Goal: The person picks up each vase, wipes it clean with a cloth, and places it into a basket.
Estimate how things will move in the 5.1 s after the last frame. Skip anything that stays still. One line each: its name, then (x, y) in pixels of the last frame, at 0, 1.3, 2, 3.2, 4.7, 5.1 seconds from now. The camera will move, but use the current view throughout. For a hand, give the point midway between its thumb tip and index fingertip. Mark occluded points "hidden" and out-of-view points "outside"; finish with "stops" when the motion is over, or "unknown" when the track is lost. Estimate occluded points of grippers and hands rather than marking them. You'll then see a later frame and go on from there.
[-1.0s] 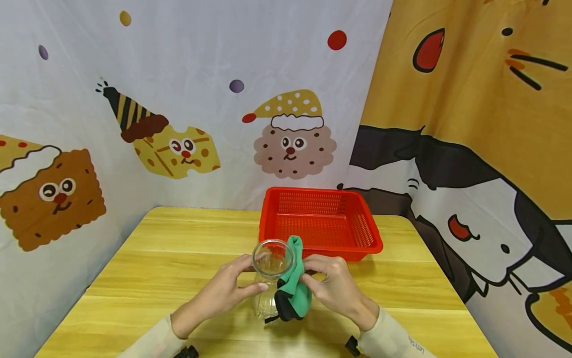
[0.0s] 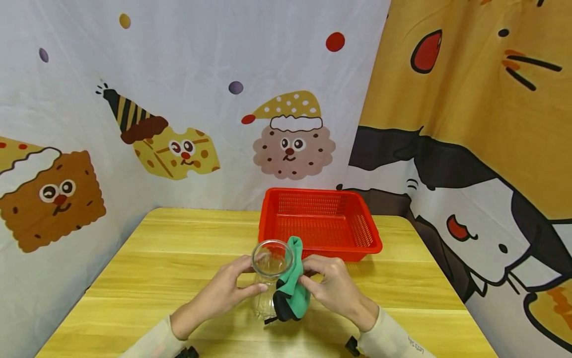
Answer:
green cloth with black trim: (292, 282) (294, 277) (292, 279) (299, 295) (296, 290) (292, 283)
right hand: (297, 278) (298, 272) (294, 277) (302, 294) (295, 286) (294, 279)

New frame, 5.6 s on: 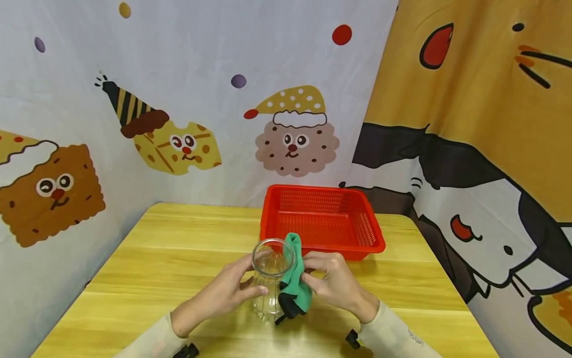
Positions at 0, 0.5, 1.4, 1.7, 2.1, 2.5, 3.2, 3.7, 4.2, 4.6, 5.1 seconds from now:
green cloth with black trim: (295, 278) (295, 279) (303, 277) (314, 275) (331, 276) (339, 279) (330, 289) stops
right hand: (298, 274) (299, 277) (311, 275) (322, 273) (335, 273) (338, 277) (332, 290) (326, 290) (322, 291) (322, 290) (325, 274)

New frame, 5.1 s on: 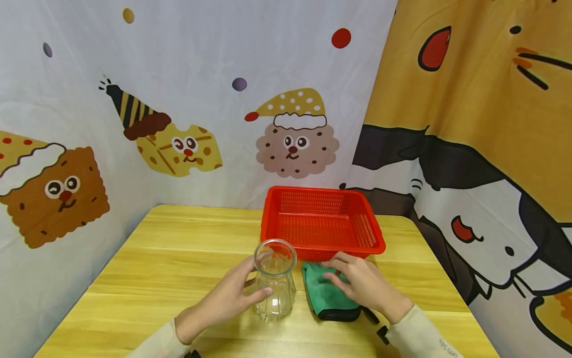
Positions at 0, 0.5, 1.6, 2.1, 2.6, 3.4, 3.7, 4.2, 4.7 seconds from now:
clear glass vase: (274, 281) hidden (275, 282) (275, 281) (276, 282) (275, 275) (275, 260) (279, 234) (289, 219)
right hand: (325, 274) (340, 247) (359, 229) stops

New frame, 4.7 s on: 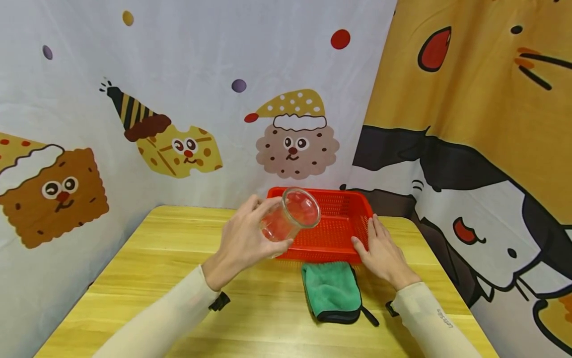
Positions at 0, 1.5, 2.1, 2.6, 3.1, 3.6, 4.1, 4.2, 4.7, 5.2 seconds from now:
clear glass vase: (288, 220) (310, 200) (309, 209) (309, 217) (309, 224) stops
left hand: (289, 221) (319, 201) (316, 210) (317, 215) (314, 221) (321, 217) (325, 219) (326, 219) (325, 216) (315, 217)

